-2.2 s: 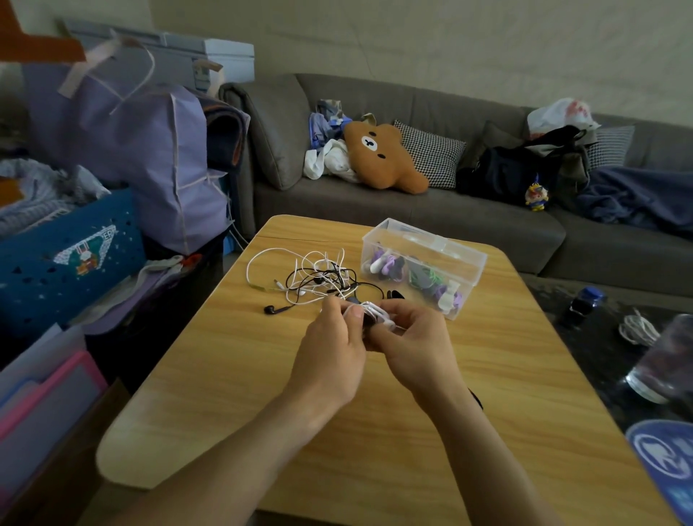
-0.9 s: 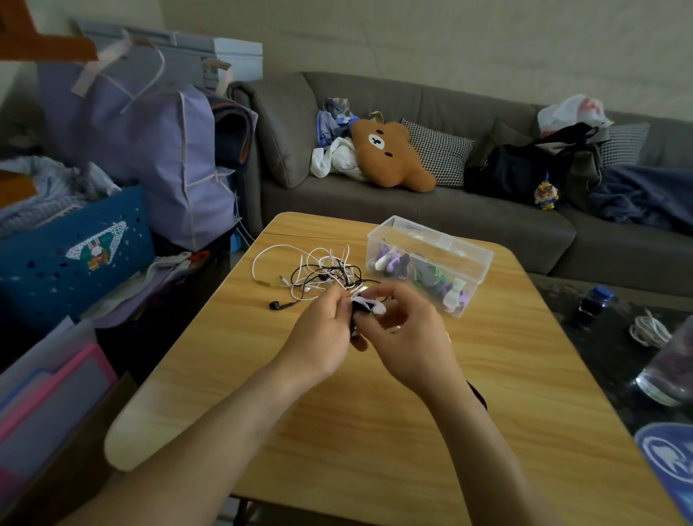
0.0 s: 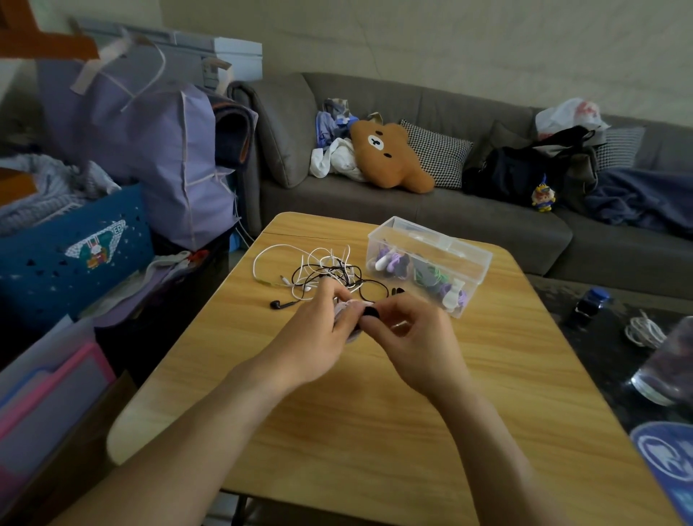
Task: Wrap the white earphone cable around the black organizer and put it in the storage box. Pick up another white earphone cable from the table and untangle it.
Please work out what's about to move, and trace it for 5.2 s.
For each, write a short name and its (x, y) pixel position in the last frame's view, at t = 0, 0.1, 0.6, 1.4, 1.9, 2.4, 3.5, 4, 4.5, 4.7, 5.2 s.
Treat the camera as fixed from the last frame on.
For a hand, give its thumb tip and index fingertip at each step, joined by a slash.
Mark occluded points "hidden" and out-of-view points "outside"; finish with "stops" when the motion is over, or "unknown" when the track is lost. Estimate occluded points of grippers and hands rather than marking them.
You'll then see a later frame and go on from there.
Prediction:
black organizer wound with white earphones: (360, 316) (356, 311) (355, 308) (362, 287) (441, 240) (411, 266) stops
white earphones with yellow-green tape: (287, 255) (287, 255) (287, 255) (287, 255) (287, 255) (287, 255) (316, 330) (313, 333) (315, 357) (305, 332) (299, 298)
black earphones: (328, 278) (328, 278) (328, 278) (328, 278) (328, 278) (328, 278) (343, 335) (352, 353) (327, 376) (356, 382) (386, 339)
plain white earphones: (328, 267) (328, 267) (328, 267) (328, 267) (328, 267) (328, 267) (333, 345) (340, 363) (338, 386) (348, 384) (383, 328)
left hand: (361, 300)/(352, 302) (360, 292)/(352, 291) (361, 285)/(366, 289) (351, 282)/(368, 286) (357, 295)/(366, 306) (333, 311)/(339, 286) (330, 332)/(317, 326) (291, 329)/(300, 297) (321, 344)/(317, 349) (308, 329)/(291, 334) (228, 256)/(241, 278)
right hand: (362, 315)/(365, 318) (362, 306)/(358, 316) (367, 292)/(350, 281) (363, 300)/(364, 289) (442, 224)/(449, 227) (419, 227)/(431, 245) (335, 325)/(367, 364) (367, 329)/(389, 305) (323, 363)/(340, 355) (354, 343)/(371, 339) (411, 297)/(416, 301)

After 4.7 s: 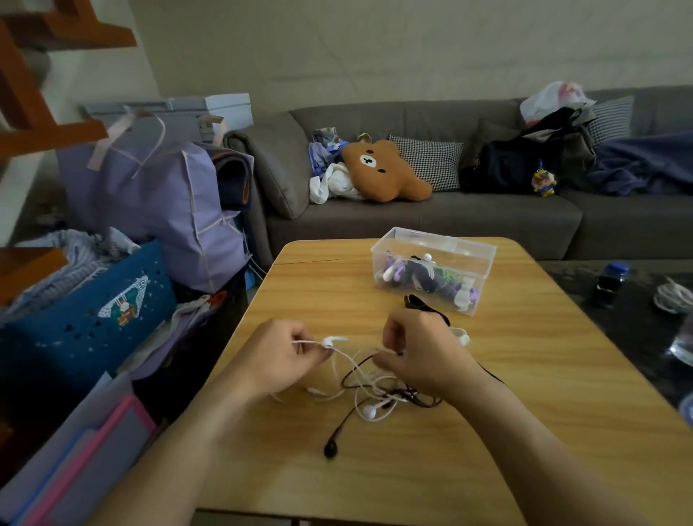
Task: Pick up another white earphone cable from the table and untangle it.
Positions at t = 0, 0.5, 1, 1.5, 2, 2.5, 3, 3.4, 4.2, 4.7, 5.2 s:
white earphones with yellow-green tape: (327, 352) (315, 320) (353, 337) (351, 342) (334, 349) (323, 282) (330, 316) (338, 311) (302, 279) (315, 352) (336, 326)
black earphones: (379, 390) (402, 345) (381, 342) (373, 343) (353, 326) (334, 334) (332, 340) (340, 332) (336, 303) (401, 313) (395, 315)
plain white earphones: (374, 396) (399, 335) (383, 325) (377, 327) (374, 313) (340, 329) (341, 337) (348, 338) (343, 313) (390, 309) (379, 307)
left hand: (328, 348)/(312, 356) (243, 291)/(257, 309) (358, 333)/(364, 290) (360, 339)/(355, 332) (345, 293)/(345, 291) (284, 253)/(284, 254) (301, 296)/(306, 263) (338, 300)/(344, 306) (257, 264)/(272, 273) (236, 293)/(245, 293) (348, 329)/(333, 304)
right hand: (374, 354)/(388, 347) (421, 301)/(426, 304) (389, 295)/(395, 297) (386, 300)/(392, 300) (354, 332)/(367, 278) (344, 300)/(345, 315) (342, 317)/(341, 320) (347, 315)/(342, 313) (365, 294)/(369, 289) (418, 273)/(420, 277) (399, 273)/(402, 275)

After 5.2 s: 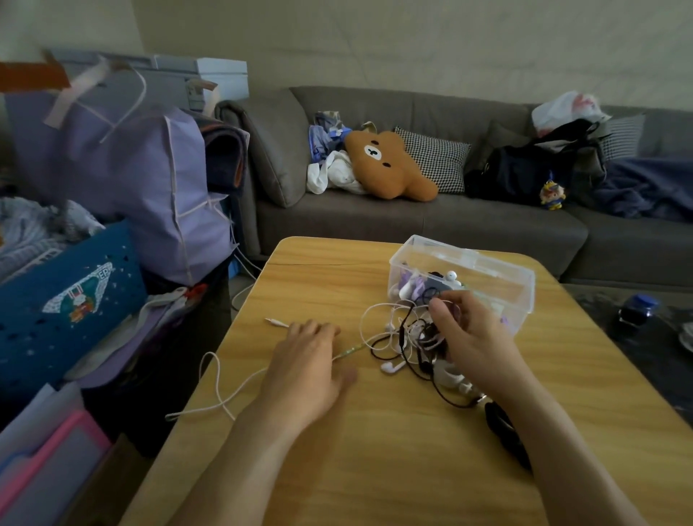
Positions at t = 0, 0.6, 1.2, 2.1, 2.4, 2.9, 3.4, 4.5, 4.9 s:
white earphones with yellow-green tape: (344, 354) (356, 310) (327, 301) (359, 375) (345, 309) (322, 300) (312, 301) (308, 306) (246, 339)
black earphones: (420, 349) (393, 322) (394, 324) (402, 365) (403, 367) (383, 354) (380, 352) (387, 362) (380, 367)
plain white earphones: (401, 336) (398, 341) (398, 357) (399, 375) (387, 367) (394, 359) (397, 358) (407, 412) (400, 419)
left hand: (359, 359)/(341, 324) (347, 308)/(356, 306) (296, 295)/(303, 294) (366, 324)/(373, 347) (317, 280)/(337, 306) (252, 277)/(285, 288) (234, 298)/(263, 298) (240, 283)/(268, 288) (355, 303)/(367, 271)
right hand: (432, 299)/(430, 299) (364, 343)/(363, 311) (397, 327)/(395, 327) (366, 343)/(365, 332) (378, 342)/(370, 331) (389, 326)/(381, 309) (399, 315)/(397, 313) (378, 330)/(371, 320) (372, 336)/(361, 324)

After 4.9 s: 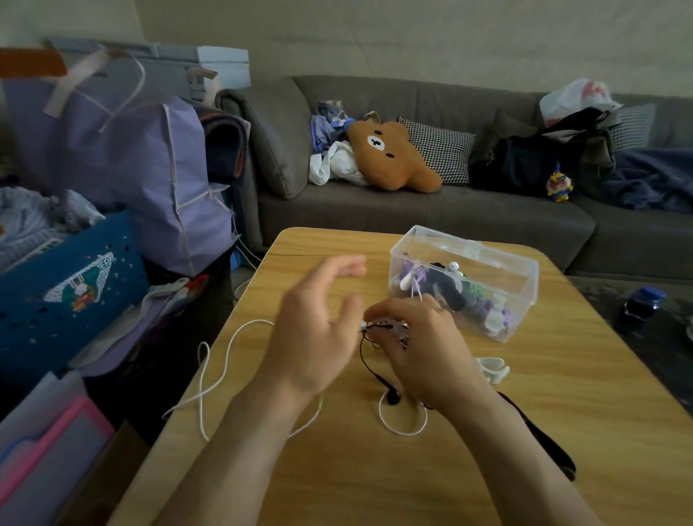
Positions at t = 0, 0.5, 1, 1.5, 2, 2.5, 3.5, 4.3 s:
white earphones with yellow-green tape: (244, 329) (356, 319) (359, 310) (380, 317) (358, 303) (368, 312) (360, 303) (335, 327)
black earphones: (379, 358) (396, 363) (398, 366) (400, 378) (398, 374) (399, 390) (396, 379) (381, 401)
plain white earphones: (398, 410) (398, 379) (407, 383) (414, 380) (403, 363) (405, 371) (402, 353) (377, 349)
left hand: (353, 293)/(365, 260) (372, 321)/(373, 312) (354, 304)/(359, 311) (388, 312)/(393, 313) (351, 290)/(356, 302) (365, 298)/(370, 315) (347, 286)/(359, 299) (327, 286)/(339, 299)
right hand: (371, 326)/(360, 314) (388, 314)/(379, 300) (397, 310)/(389, 315) (406, 303)/(413, 349) (394, 320)/(400, 302) (402, 302)/(387, 287) (407, 320)/(401, 273) (341, 360)/(336, 348)

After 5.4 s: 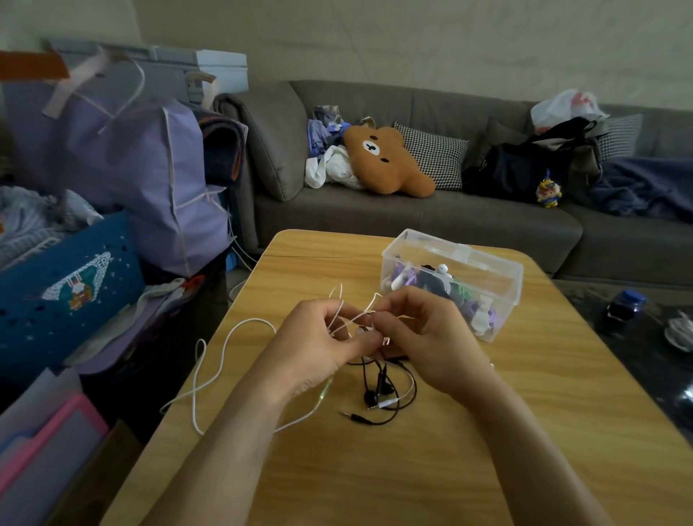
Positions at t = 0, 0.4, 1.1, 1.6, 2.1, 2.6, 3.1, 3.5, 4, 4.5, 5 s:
white earphones with yellow-green tape: (344, 320) (349, 318) (352, 322) (349, 323) (318, 335) (313, 281) (314, 286) (269, 342) (341, 304) (355, 279) (390, 315)
black earphones: (379, 385) (379, 386) (377, 386) (374, 387) (365, 386) (365, 386) (416, 415) (394, 420) stops
plain white earphones: (386, 363) (379, 348) (373, 357) (376, 352) (357, 346) (352, 346) (404, 377) (409, 332) (437, 421) stops
left hand: (384, 332)/(373, 324) (379, 322)/(369, 320) (380, 321)/(368, 345) (368, 316)/(360, 347) (333, 282)/(335, 312) (291, 250)/(301, 286) (283, 255)/(294, 280) (213, 246)/(238, 269) (328, 283)/(344, 289) (306, 301)/(302, 326) (372, 318)/(396, 318)
right hand: (373, 317)/(374, 316) (382, 308)/(379, 306) (387, 308)/(368, 312) (372, 338)/(370, 305) (376, 313)/(365, 305) (348, 306)/(343, 308) (359, 306)/(347, 310) (461, 259)/(443, 262) (386, 298)/(395, 240) (516, 245)/(492, 243) (439, 274)/(456, 242)

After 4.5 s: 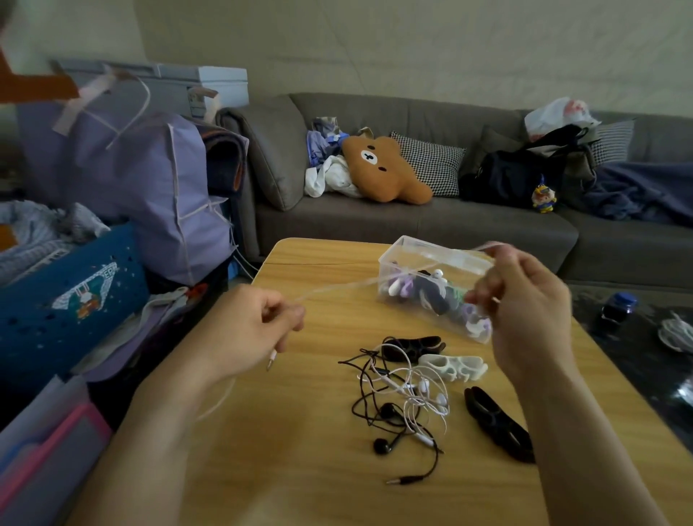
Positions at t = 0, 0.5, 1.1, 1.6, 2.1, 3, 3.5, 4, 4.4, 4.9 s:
white earphones with yellow-green tape: (352, 284) (385, 317) (362, 315) (304, 314) (356, 349) (350, 328) (381, 316) (344, 306) (380, 316) (343, 284)
left hand: (306, 306)/(302, 329) (368, 320)/(391, 320) (272, 360)/(288, 340) (268, 336)/(272, 338) (362, 331)/(368, 307) (326, 303)/(329, 316) (361, 324)/(364, 357) (330, 272)/(344, 266) (357, 316)/(387, 327) (310, 251)/(320, 241)
right hand: (503, 249)/(480, 248) (431, 278)/(447, 248) (491, 264)/(473, 284) (474, 285)/(485, 267) (357, 312)/(350, 290) (493, 272)/(505, 241) (401, 290)/(395, 289) (348, 323)/(346, 330) (391, 309)/(400, 312) (357, 310)/(351, 317)

